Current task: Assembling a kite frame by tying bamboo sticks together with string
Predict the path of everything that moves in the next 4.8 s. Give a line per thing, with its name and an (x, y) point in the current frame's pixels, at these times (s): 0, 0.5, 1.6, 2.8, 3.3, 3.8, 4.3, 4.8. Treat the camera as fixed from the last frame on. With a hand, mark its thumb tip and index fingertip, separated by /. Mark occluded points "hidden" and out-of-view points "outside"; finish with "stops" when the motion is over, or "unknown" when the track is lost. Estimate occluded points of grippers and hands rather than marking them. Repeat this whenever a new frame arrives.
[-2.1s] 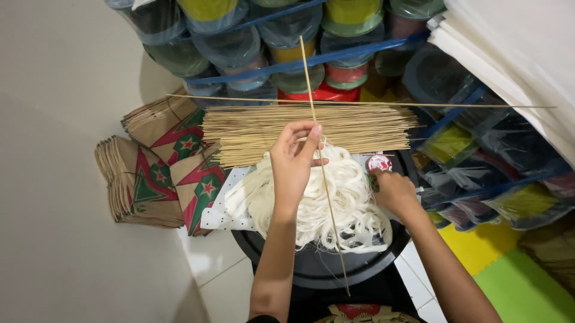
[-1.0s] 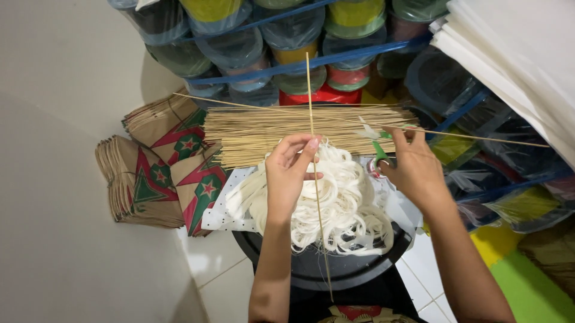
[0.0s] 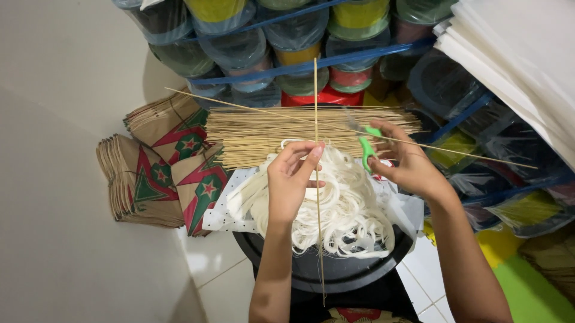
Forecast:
cross-shaped bamboo kite frame: (316, 139) (318, 141) (324, 145) (312, 114) (316, 111) (330, 108) (344, 117) (350, 118)
green-handled scissors: (365, 140) (354, 151) (345, 155) hidden (368, 170) stops
thin white string: (319, 266) hidden hidden hidden hidden (351, 257) (349, 265) (350, 269)
left hand: (320, 149)/(318, 145) (320, 153)/(318, 150) (324, 159)/(324, 154) (315, 122)/(312, 118) (316, 162)/(322, 157) (336, 266)/(352, 243) (344, 269)/(349, 268) (331, 265)/(332, 266)
right hand: (370, 169)/(374, 122) (363, 177)/(358, 128) (354, 174)/(349, 142) (342, 161)/(334, 149) (327, 177)/(318, 170) (335, 158)/(328, 150) (344, 153)/(336, 145) (352, 152)/(344, 142)

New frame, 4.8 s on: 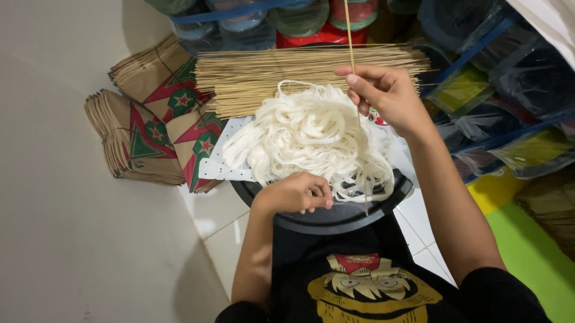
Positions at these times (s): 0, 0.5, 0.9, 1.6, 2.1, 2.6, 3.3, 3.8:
cross-shaped bamboo kite frame: (349, 38) (359, 39) (356, 42) (316, 35) (305, 39) (292, 42) (270, 46) (265, 42)
thin white string: (346, 205) (342, 204) (337, 205) (326, 200) (326, 201) (340, 203) (376, 186) (392, 168)
left hand: (327, 203)/(328, 205) (316, 187)/(321, 190) (361, 176)/(359, 155) (336, 169)/(342, 152) (331, 164)/(335, 145) (317, 162)/(322, 143) (296, 162)/(302, 140) (292, 161)/(298, 137)
right hand: (351, 79)/(342, 68) (358, 75)/(348, 64) (350, 73)/(338, 66) (358, 198)/(333, 178) (335, 201)/(330, 196) (363, 206)/(360, 205) (462, 160)/(461, 174) (497, 128)/(487, 145)

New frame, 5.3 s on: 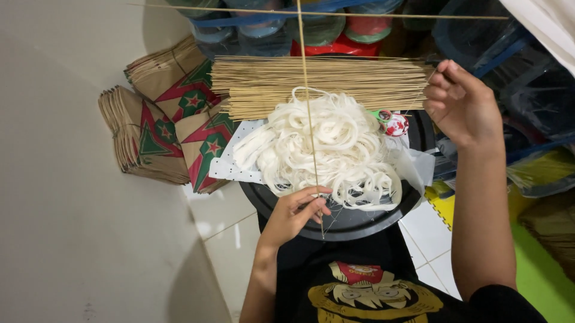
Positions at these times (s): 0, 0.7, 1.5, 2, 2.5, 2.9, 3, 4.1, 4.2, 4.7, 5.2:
cross-shaped bamboo kite frame: (303, 54) (351, 54) (315, 49) (275, 52) (271, 46) (288, 48) (288, 52) (258, 80) (255, 93) (259, 87) (261, 98)
thin white string: (373, 161) (371, 157) (347, 198) (389, 143) (330, 207) (328, 200) (329, 199) (316, 198) (321, 201) (334, 204) (342, 208)
left hand: (323, 203)/(332, 193) (336, 216)/(345, 215) (326, 206)/(333, 204) (315, 204)/(322, 202) (316, 196)/(321, 194) (323, 196)/(328, 193) (322, 197)/(327, 192) (291, 188)/(293, 185) (292, 189)/(290, 186) (291, 189)/(284, 186) (310, 201)/(306, 192)
right hand: (449, 67)/(443, 68) (422, 65)/(416, 65) (364, 180)/(362, 186) (466, 82)/(457, 94) (351, 202)/(343, 213) (336, 180)/(327, 180) (342, 174)/(333, 176) (350, 154)/(344, 152) (364, 152)/(357, 149) (392, 156)/(382, 152) (401, 181)/(388, 176)

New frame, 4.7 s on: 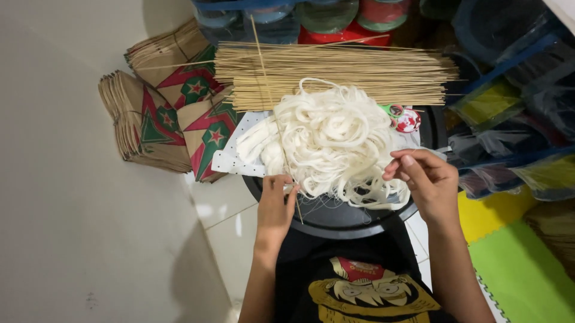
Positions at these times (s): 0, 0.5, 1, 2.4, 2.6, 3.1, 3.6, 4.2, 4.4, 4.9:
cross-shaped bamboo kite frame: (266, 79) (268, 92) (268, 99) (258, 102) (254, 102) (247, 100) (242, 105) (239, 112) stops
thin white string: (341, 205) (350, 210) (350, 226) (340, 251) (352, 255) (365, 232) (376, 227) (390, 219) (399, 210) (402, 177)
left hand: (297, 187)/(289, 183) (317, 202)/(313, 192) (313, 223)/(310, 213) (328, 252)/(325, 251) (325, 249)/(323, 254) (323, 248)/(320, 252) (325, 250)/(322, 253) stops
right hand: (405, 157)/(394, 153) (414, 184)/(400, 179) (422, 201)/(408, 194) (359, 259)/(356, 260) (381, 267)/(382, 273) (414, 216)/(411, 228) (440, 204)/(440, 217) (483, 177)/(489, 197) (507, 152)/(508, 178) (498, 92)/(488, 101)

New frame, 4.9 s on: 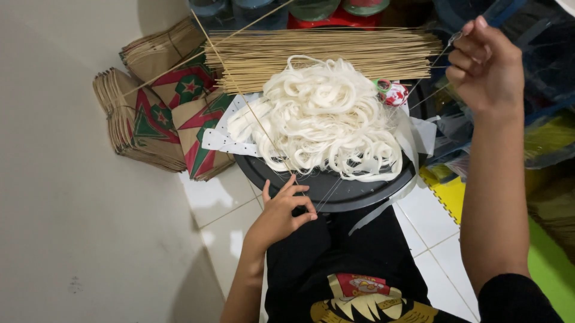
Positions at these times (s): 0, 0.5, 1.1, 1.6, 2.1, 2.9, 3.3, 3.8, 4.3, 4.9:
cross-shaped bamboo kite frame: (225, 69) (224, 67) (226, 71) (226, 74) (227, 76) (228, 82) stops
thin white string: (391, 126) (401, 107) (399, 105) (402, 102) (403, 105) (412, 129) (392, 148) (324, 177) (307, 188) (308, 187)
left hand: (315, 218)/(311, 220) (314, 220)/(311, 224) (313, 210)/(304, 207) (300, 202)/(304, 185) (295, 197)/(301, 195) (289, 190)/(291, 189) (292, 190)/(296, 189) (296, 185)/(299, 183) (304, 183)/(305, 181) (301, 191)/(304, 180)
right hand: (477, 24)/(469, 34) outside/(524, 9) (487, 8)/outside (491, 15)/outside (492, 30)/(490, 14) (554, 99)/(548, 87) (502, 106)/(492, 111) (350, 188)/(346, 179) (308, 197)/(307, 190) (313, 189)/(313, 182)

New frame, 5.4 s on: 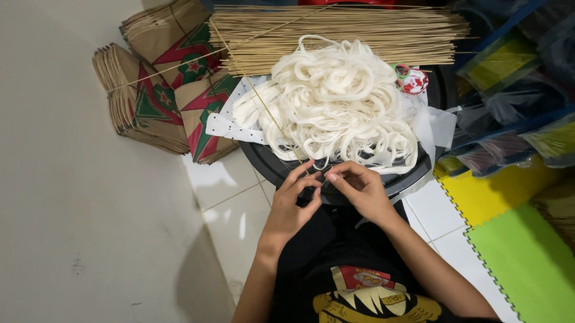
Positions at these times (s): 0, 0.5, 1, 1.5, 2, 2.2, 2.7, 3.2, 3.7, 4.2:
thin white string: (323, 180) (327, 179) (325, 181) (323, 182) (324, 183) (323, 182) (328, 183) (335, 182) (349, 177) (354, 174)
left hand: (320, 191)/(322, 186) (320, 191)/(323, 189) (320, 191)/(319, 191) (319, 189)/(318, 186) (322, 188)/(322, 185) (322, 187)/(321, 185) (322, 188)/(322, 188) (314, 188)/(314, 190) (314, 187)/(312, 188) (313, 187)/(308, 179)
right hand: (327, 176)/(325, 171) (334, 174)/(331, 169) (335, 175)/(331, 169) (321, 190)/(317, 178) (320, 192)/(318, 184) (320, 189)/(319, 181) (335, 181)/(331, 180) (368, 167)/(359, 161) (401, 150)/(386, 148) (404, 148)/(391, 146)

